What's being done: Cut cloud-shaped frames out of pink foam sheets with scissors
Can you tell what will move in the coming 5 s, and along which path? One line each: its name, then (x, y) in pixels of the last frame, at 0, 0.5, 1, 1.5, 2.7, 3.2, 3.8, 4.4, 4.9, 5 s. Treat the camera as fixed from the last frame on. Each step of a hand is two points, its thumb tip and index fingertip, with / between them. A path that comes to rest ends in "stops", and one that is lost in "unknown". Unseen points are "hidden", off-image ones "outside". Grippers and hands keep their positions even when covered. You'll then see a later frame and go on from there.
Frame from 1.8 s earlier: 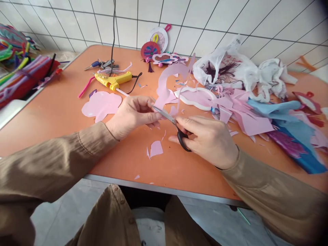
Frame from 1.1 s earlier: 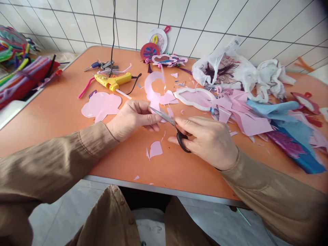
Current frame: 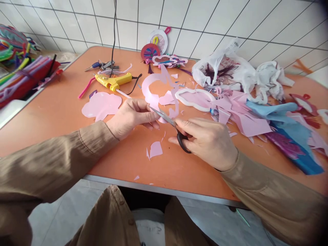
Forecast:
pink foam cloud-shaped frame: (158, 94) (145, 94) (156, 93) (166, 94) (173, 90) (172, 88) (169, 89) (157, 94) (154, 96) (153, 97)
left hand: (172, 117)/(161, 118) (172, 116)/(161, 117) (168, 119)/(161, 118) (169, 122)/(162, 121) (168, 122)/(161, 123) (171, 124)/(162, 122) (174, 124)/(164, 123) (176, 119)/(165, 121) stops
right hand: (170, 130)/(174, 128) (172, 132)/(172, 127) (171, 135)/(172, 123) (173, 134)/(175, 125) (170, 134)/(177, 130) (170, 134)/(176, 129) (171, 133)/(173, 126) (172, 133)/(172, 123) (176, 130)/(171, 126) (178, 130)/(170, 124)

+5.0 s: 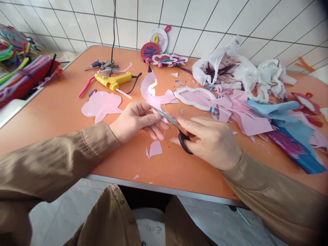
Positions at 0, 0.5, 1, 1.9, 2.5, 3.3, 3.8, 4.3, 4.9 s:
black-handled scissors: (176, 124) (176, 124) (175, 125) (175, 124) (175, 125) (175, 124) (175, 124) (177, 122) (195, 107)
pink foam cloud-shaped frame: (152, 96) (156, 95) (156, 98) (153, 100) (151, 104) (148, 105) (147, 106) (149, 105) (155, 109)
left hand: (175, 117)/(166, 122) (176, 118)/(163, 122) (176, 117)/(165, 122) (177, 117)/(166, 124) (175, 119)/(165, 123) (173, 119)/(164, 121) (173, 119)/(164, 121) (173, 120)/(165, 120) (175, 124)/(166, 122)
right hand: (178, 129)/(170, 123) (173, 133)/(171, 122) (168, 134)/(170, 123) (168, 134)/(171, 123) (169, 135)/(172, 124) (169, 133)/(170, 123) (170, 133)/(169, 121) (170, 131)/(170, 121) (178, 115)/(177, 103)

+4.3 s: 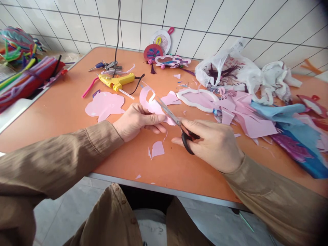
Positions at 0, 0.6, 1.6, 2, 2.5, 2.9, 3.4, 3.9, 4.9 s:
black-handled scissors: (179, 123) (198, 108) (209, 107) (211, 105) (175, 126) stops
pink foam cloud-shaped frame: (152, 106) (158, 109) (169, 101) (155, 104) (152, 106) stops
left hand: (176, 120)/(168, 120) (178, 124)/(169, 123) (176, 119)/(168, 121) (169, 109)/(164, 112) (174, 112)/(162, 113) (175, 114)/(165, 115) (175, 114)/(166, 119) (174, 114)/(167, 120) (172, 113)/(167, 119)
right hand: (172, 132)/(172, 122) (181, 116)/(179, 104) (181, 117)/(188, 105) (186, 114)/(198, 104) (171, 139)/(178, 131) (171, 137)/(172, 126) (171, 134)/(170, 128) (169, 133)/(169, 124) (169, 133)/(170, 129)

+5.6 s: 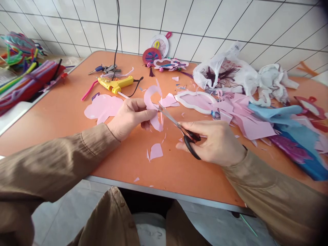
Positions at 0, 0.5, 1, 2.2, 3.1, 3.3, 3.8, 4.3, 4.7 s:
pink foam cloud-shaped frame: (153, 106) (160, 106) (162, 110) (168, 116) stops
left hand: (161, 114)/(157, 120) (162, 118)/(160, 121) (164, 120)/(161, 122) (173, 129)/(162, 134) stops

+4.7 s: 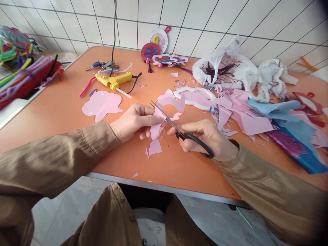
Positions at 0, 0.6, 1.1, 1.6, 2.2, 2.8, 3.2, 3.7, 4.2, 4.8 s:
black-handled scissors: (176, 128) (176, 127) (176, 128) (175, 128) (173, 128) (178, 123) (185, 115) (181, 122) (182, 130) (188, 116)
pink foam cloud-shaped frame: (165, 111) (162, 113) (163, 113) (161, 114) (159, 121) (156, 110) (155, 105) (151, 101) (149, 96) (144, 103)
left hand: (169, 124)/(160, 129) (174, 123)/(165, 129) (173, 121)/(164, 130) (176, 122)/(165, 130) (179, 123)/(161, 137) (165, 117)/(161, 114) (162, 107)/(156, 114) (154, 94)/(146, 106) (146, 82)/(144, 95) (143, 79)/(138, 104)
right hand: (173, 147)/(168, 141) (173, 147)/(173, 141) (171, 147)/(170, 141) (171, 146)/(170, 141) (173, 148)/(167, 147) (180, 138)/(169, 133) (173, 124)/(174, 118) (169, 135)/(173, 125) (195, 145)/(172, 141) (184, 126)/(191, 122)

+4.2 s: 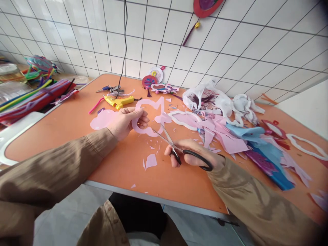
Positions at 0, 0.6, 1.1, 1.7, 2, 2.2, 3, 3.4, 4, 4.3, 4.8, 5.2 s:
black-handled scissors: (174, 146) (181, 135) (174, 139) stops
pink foam cloud-shaped frame: (149, 118) (145, 123) (150, 127) (149, 110) (150, 119) (147, 116) (148, 119) (151, 126) (152, 123) (155, 128) (155, 131) (152, 134)
left hand: (148, 109)/(145, 116) (146, 106)/(140, 123) (152, 121)/(147, 128) (141, 103)/(144, 111) (145, 108)/(143, 117) (145, 106)/(141, 115) (140, 99)/(139, 114) (143, 97)/(145, 113) (150, 109)/(143, 120) (154, 125)/(149, 128) (154, 127)/(145, 131) (157, 131)/(147, 134)
right hand: (183, 158)/(167, 156) (178, 144)/(184, 141) (168, 126)/(167, 122) (160, 103)/(161, 108) (156, 109)/(160, 115) (157, 110)/(160, 114) (156, 114)/(159, 118) (150, 124)/(154, 125) (153, 120)/(159, 120) (155, 118)/(161, 120) (157, 118)/(158, 122) (155, 119)/(156, 125)

